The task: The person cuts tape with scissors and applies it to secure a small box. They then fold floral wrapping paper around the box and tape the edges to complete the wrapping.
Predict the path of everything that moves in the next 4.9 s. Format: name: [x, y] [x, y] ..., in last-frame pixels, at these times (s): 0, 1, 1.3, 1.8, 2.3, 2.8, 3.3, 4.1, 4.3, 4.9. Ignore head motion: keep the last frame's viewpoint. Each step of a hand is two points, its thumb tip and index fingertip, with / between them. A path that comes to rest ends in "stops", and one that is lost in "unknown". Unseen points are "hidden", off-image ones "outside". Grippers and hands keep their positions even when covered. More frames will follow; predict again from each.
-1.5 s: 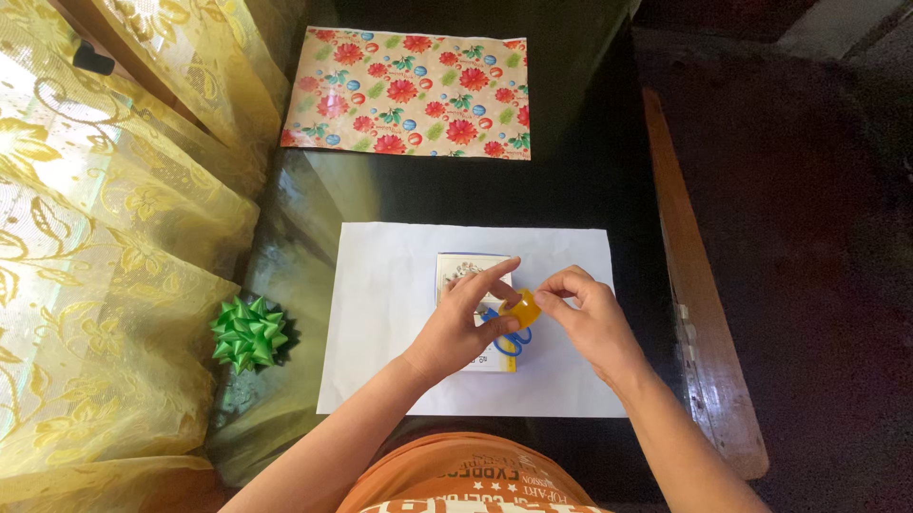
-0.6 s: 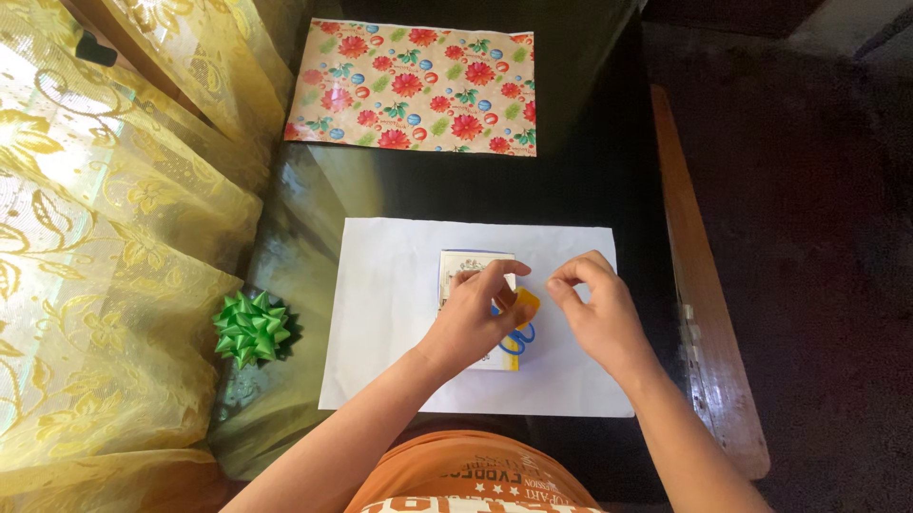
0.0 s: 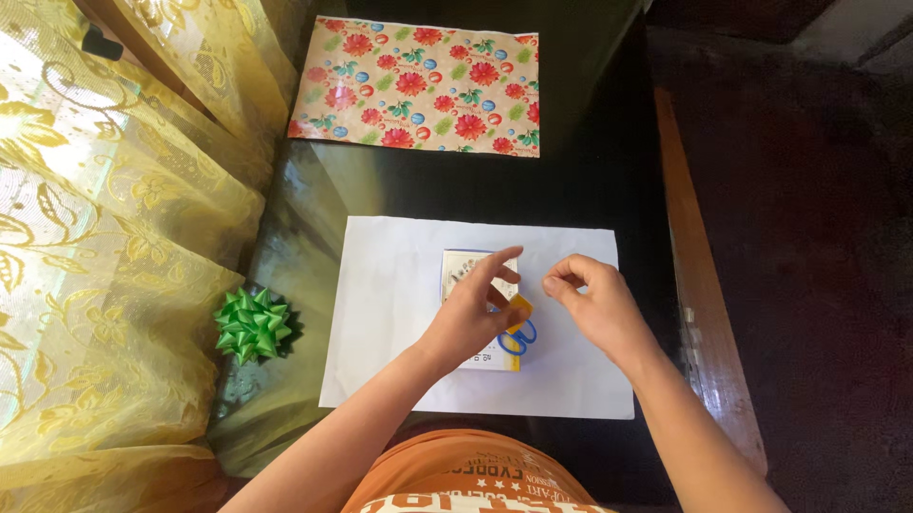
yellow tape roll: [516, 309] [512, 333] [500, 321] [490, 303] [471, 290] [464, 282] [481, 289] [486, 294] [484, 298] [461, 290]
blue-handled scissors: [508, 328] [508, 328] [508, 328] [498, 328] [493, 323] [560, 300] [550, 291] [551, 293] [549, 296] [503, 313]
left hand: [524, 316]/[519, 252] [524, 332]/[537, 296] [506, 319]/[516, 281] [496, 305]/[506, 265] [477, 293]/[486, 250] [471, 283]/[478, 241] [493, 290]/[501, 247] [496, 297]/[508, 255] [494, 299]/[507, 255] [471, 289]/[479, 238]
right hand: [546, 284]/[547, 284] [550, 277]/[549, 254] [524, 325]/[522, 308] [502, 344]/[511, 323] [517, 339]/[516, 322] [578, 317]/[563, 304] [569, 309]/[558, 296] [576, 308]/[563, 299] [576, 309]/[562, 301] [514, 337]/[509, 311]

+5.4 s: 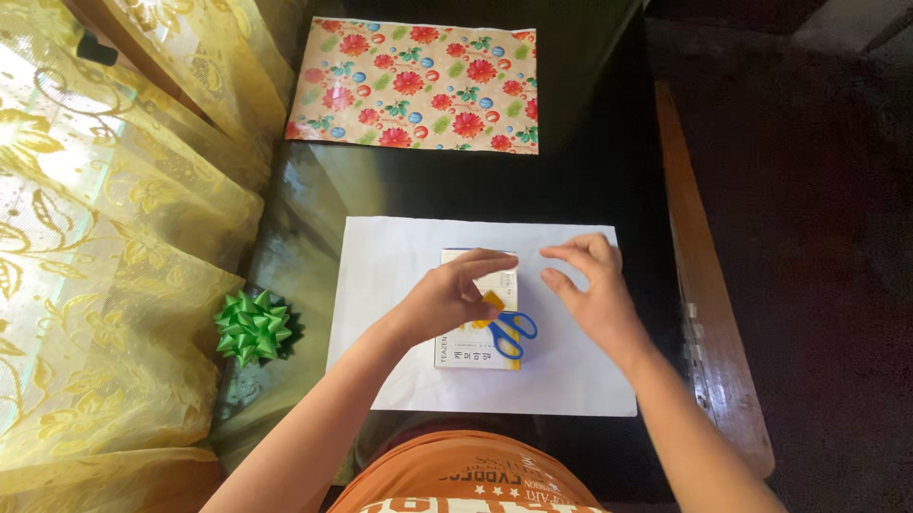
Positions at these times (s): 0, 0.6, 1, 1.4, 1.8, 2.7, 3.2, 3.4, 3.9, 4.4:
yellow tape roll: [488, 306] [526, 328] [570, 341] [563, 322] [554, 315] [551, 306] [539, 300] [542, 284] [534, 278] [519, 287]
clear tape piece: hidden [578, 283] [628, 289] [692, 283] [677, 290] [669, 296] [678, 290] [681, 290] [698, 288] [698, 288]
left hand: [493, 316]/[518, 262] [524, 341]/[571, 280] [573, 354]/[623, 281] [563, 337]/[605, 252] [554, 329]/[588, 247] [549, 319]/[585, 242] [537, 316]/[568, 233] [544, 304]/[558, 209] [540, 303]/[532, 197] [524, 310]/[525, 215]
right hand: [543, 280]/[542, 258] [568, 294]/[578, 296] [617, 308]/[622, 312] [700, 287]/[698, 292] [677, 294]/[677, 299] [665, 295]/[680, 305] [682, 285]/[718, 281] [673, 256]/[684, 249] [546, 292]/[547, 263] [543, 289]/[545, 280]

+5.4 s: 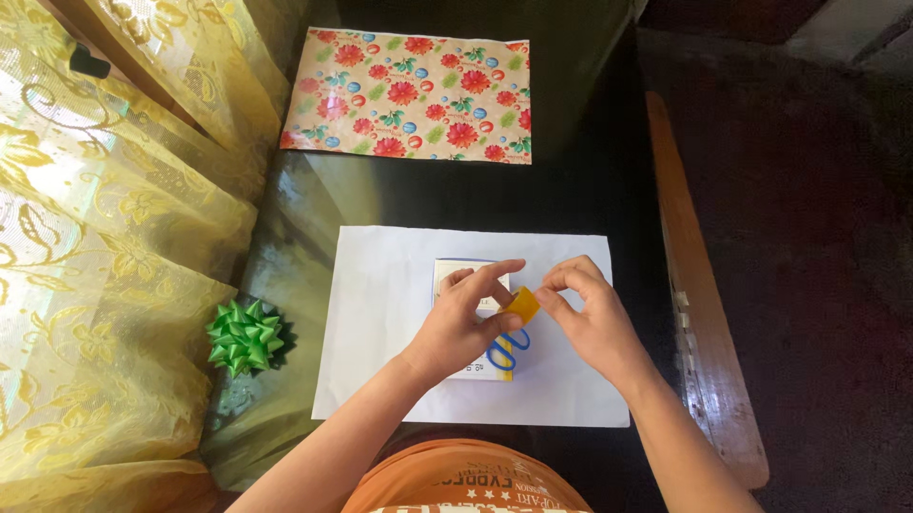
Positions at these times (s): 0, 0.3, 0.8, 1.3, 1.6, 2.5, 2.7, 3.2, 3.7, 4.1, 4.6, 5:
yellow tape roll: [521, 306] [520, 308] [519, 332] [504, 341] [505, 330] [492, 339] [484, 323] [470, 307] [469, 307] [455, 304] stops
blue-handled scissors: [501, 342] [501, 342] [501, 342] [501, 342] [501, 342] [501, 342] [501, 342] [479, 341] [483, 340] [508, 318] [535, 313] [530, 307]
left hand: [519, 324]/[522, 268] [521, 323]/[524, 274] [513, 314]/[523, 288] [515, 325]/[520, 312] [512, 321]/[509, 283] [507, 327]/[519, 292] [494, 313]/[506, 276] [484, 297]/[488, 259] [480, 297]/[488, 259] [469, 292]/[477, 255] [465, 291]/[474, 253] [471, 294]/[481, 258]
right hand: [538, 294]/[543, 293] [536, 295]/[545, 292] [535, 298]/[541, 306] [530, 298]/[538, 309] [531, 292]/[536, 297] [543, 278]/[553, 255] [521, 324]/[523, 308] [493, 351]/[494, 324] [498, 361]/[502, 326] [526, 342]/[520, 319] [569, 325]/[549, 313] [566, 321]/[549, 309]

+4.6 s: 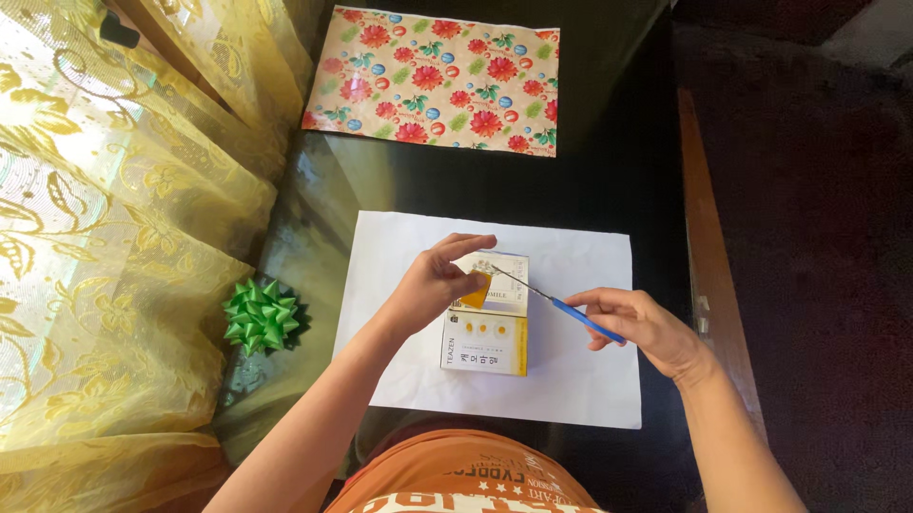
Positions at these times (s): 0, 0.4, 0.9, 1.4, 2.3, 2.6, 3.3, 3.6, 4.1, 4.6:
yellow tape roll: [475, 289] [480, 293] [486, 297] [487, 299] [483, 307] [506, 329] [536, 334] [551, 340] [542, 314] [539, 305]
blue-handled scissors: [561, 305] [555, 299] [554, 299] [554, 301] [516, 308] stops
clear tape piece: hidden hidden hidden hidden hidden [546, 283] [589, 291] [610, 292] [723, 279] [698, 281]
left hand: [485, 280]/[497, 243] [491, 283]/[504, 248] [498, 290]/[512, 252] [499, 293]/[513, 255] [493, 307]/[508, 256] [513, 332]/[543, 287] [544, 340]/[584, 292] [560, 348]/[606, 281] [551, 321]/[572, 240] [545, 314]/[567, 239]
right hand: [590, 320]/[568, 308] [587, 315]/[568, 303] [583, 314]/[565, 303] [579, 319]/[565, 307] [533, 299]/[531, 286] [550, 293]/[549, 282] [577, 302]/[586, 306] [600, 310]/[610, 313] [723, 285]/[725, 288] [692, 288]/[698, 297]

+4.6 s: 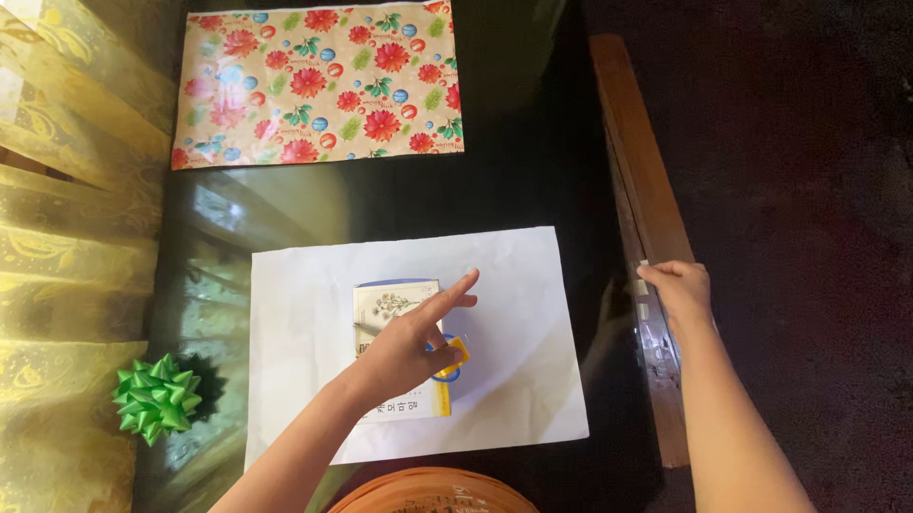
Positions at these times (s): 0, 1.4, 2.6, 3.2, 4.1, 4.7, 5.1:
yellow tape roll: [451, 355] [449, 337] [439, 380] [460, 376] [445, 380] stops
left hand: [461, 362]/[473, 272] [453, 344]/[452, 250] [441, 391]/[445, 299] [455, 397]/[459, 322] [447, 397]/[452, 354] [447, 386]/[450, 343] [444, 390]/[439, 319]
right hand: [640, 270]/[647, 279] [674, 245]/[682, 244] [460, 369]/[458, 365] [483, 358]/[479, 361] [463, 360]/[472, 358] [464, 351]/[471, 350] [462, 355]/[465, 350]

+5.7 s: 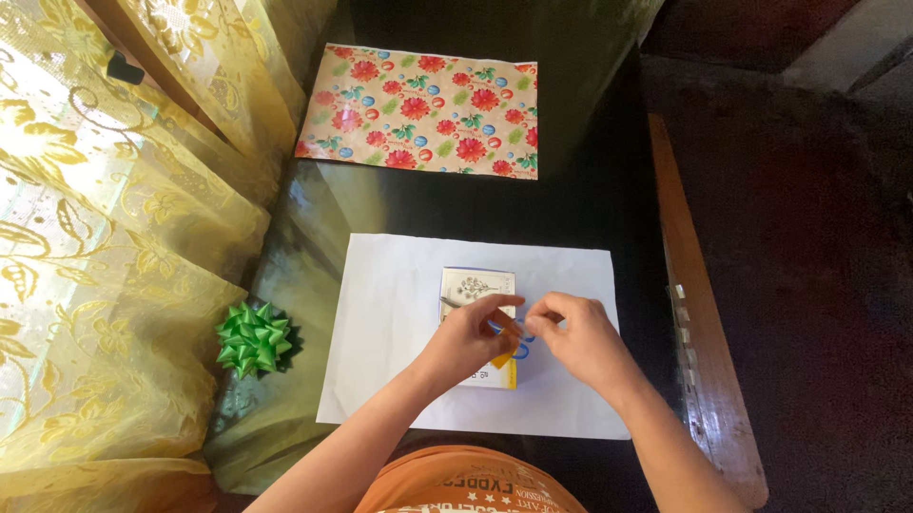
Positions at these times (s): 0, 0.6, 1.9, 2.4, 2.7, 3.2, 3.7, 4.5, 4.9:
yellow tape roll: [501, 349] [504, 343] [463, 309] [460, 309] [467, 314] [474, 321] [474, 324] [461, 306] [472, 315]
blue-handled scissors: [502, 331] [502, 331] [516, 321] [549, 332] [542, 328] [539, 328] [539, 330] [524, 311] [487, 332]
left hand: [515, 341]/[524, 301] [514, 339]/[527, 314] [466, 311]/[473, 273] [465, 308]/[474, 278] [473, 315]/[483, 282] [482, 322]/[492, 290] [481, 325]/[493, 294] [462, 309]/[467, 259] [471, 323]/[480, 263]
right hand: [530, 321]/[532, 322] [529, 307]/[527, 301] [533, 351]/[529, 323] [570, 353]/[555, 334] [567, 343]/[551, 329] [561, 343]/[548, 329] [564, 345]/[547, 332] [536, 339]/[532, 313] [508, 328]/[502, 321]

